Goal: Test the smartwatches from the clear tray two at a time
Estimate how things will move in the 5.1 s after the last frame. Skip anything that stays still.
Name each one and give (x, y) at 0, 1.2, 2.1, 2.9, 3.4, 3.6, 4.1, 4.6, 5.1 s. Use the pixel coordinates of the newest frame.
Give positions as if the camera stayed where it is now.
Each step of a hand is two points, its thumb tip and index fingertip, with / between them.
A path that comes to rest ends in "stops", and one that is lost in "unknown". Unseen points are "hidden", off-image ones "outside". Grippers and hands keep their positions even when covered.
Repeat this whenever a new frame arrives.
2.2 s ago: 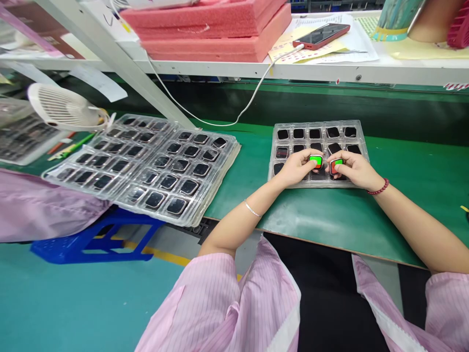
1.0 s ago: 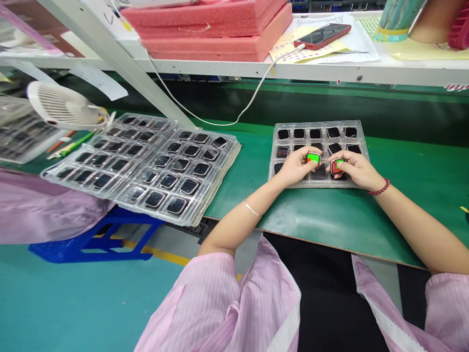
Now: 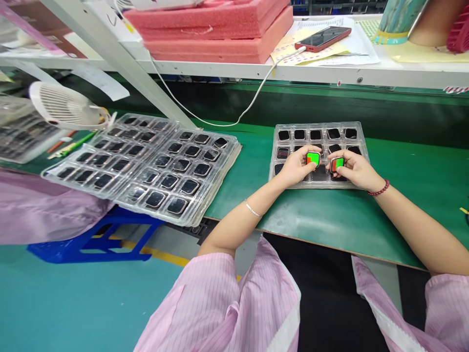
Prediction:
square smartwatch with rose-gold case: (313, 158) (314, 160) (315, 157) (315, 158) (314, 158) (314, 158) (310, 151) (303, 142) (309, 147)
square smartwatch with rose-gold case: (338, 164) (339, 167) (338, 163) (339, 168) (336, 164) (335, 165) (340, 157) (353, 146) (346, 150)
left hand: (318, 166)/(320, 152) (319, 157)/(322, 153) (316, 166)/(322, 148) (314, 168)/(323, 150) (316, 166)/(322, 152) (314, 168)/(322, 150) (316, 163)/(313, 141) (292, 135)/(313, 146) (314, 150)/(312, 143)
right hand: (333, 172)/(328, 160) (331, 171)/(329, 164) (332, 172)/(329, 159) (330, 167)/(331, 165) (333, 171)/(327, 158) (334, 171)/(327, 158) (334, 170)/(333, 146) (367, 132)/(338, 150) (347, 152)/(340, 146)

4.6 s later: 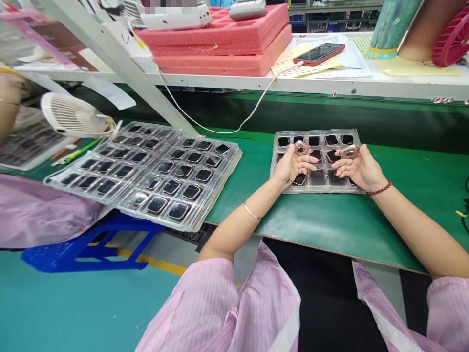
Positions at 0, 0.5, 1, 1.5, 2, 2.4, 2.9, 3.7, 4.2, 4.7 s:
square smartwatch with rose-gold case: (301, 149) (307, 153) (312, 157) (312, 162) (312, 163) stops
square smartwatch with rose-gold case: (350, 152) (342, 155) (339, 162) (339, 167) (339, 167) (338, 168) stops
left hand: (291, 141)/(311, 152) (313, 155)/(310, 149) (313, 170)/(316, 149) (317, 167)/(320, 152) (317, 168)/(320, 152) (316, 169)/(321, 153) (315, 170)/(321, 154) (318, 165)/(321, 158) stops
right hand: (362, 138)/(335, 156) (344, 157)/(337, 152) (331, 174)/(332, 158) (329, 175)/(329, 165) (329, 176)/(329, 165) (329, 176)/(328, 166) (331, 177)/(328, 162) (331, 172)/(327, 165) stops

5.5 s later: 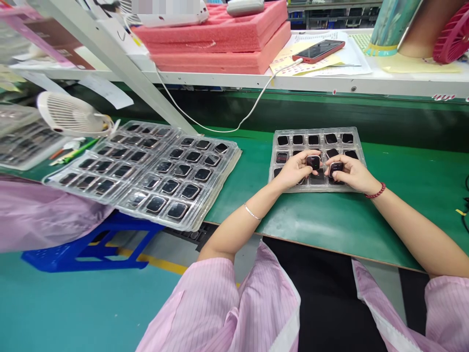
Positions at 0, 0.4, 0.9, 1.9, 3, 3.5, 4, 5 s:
square smartwatch with rose-gold case: (313, 162) (311, 161) (315, 158) (316, 161) (310, 164) (315, 168) (315, 176) hidden
left hand: (313, 171)/(320, 154) (311, 172)/(315, 153) (315, 164)/(316, 147) (320, 167)/(320, 152) (317, 168)/(318, 155) (318, 166)/(319, 164) (316, 173)/(322, 167) (336, 175)/(333, 166)
right hand: (330, 177)/(326, 166) (331, 177)/(325, 165) (332, 171)/(324, 155) (329, 173)/(324, 162) (329, 172)/(324, 162) (332, 162)/(332, 167) (352, 166)/(352, 170) (346, 171)/(358, 164)

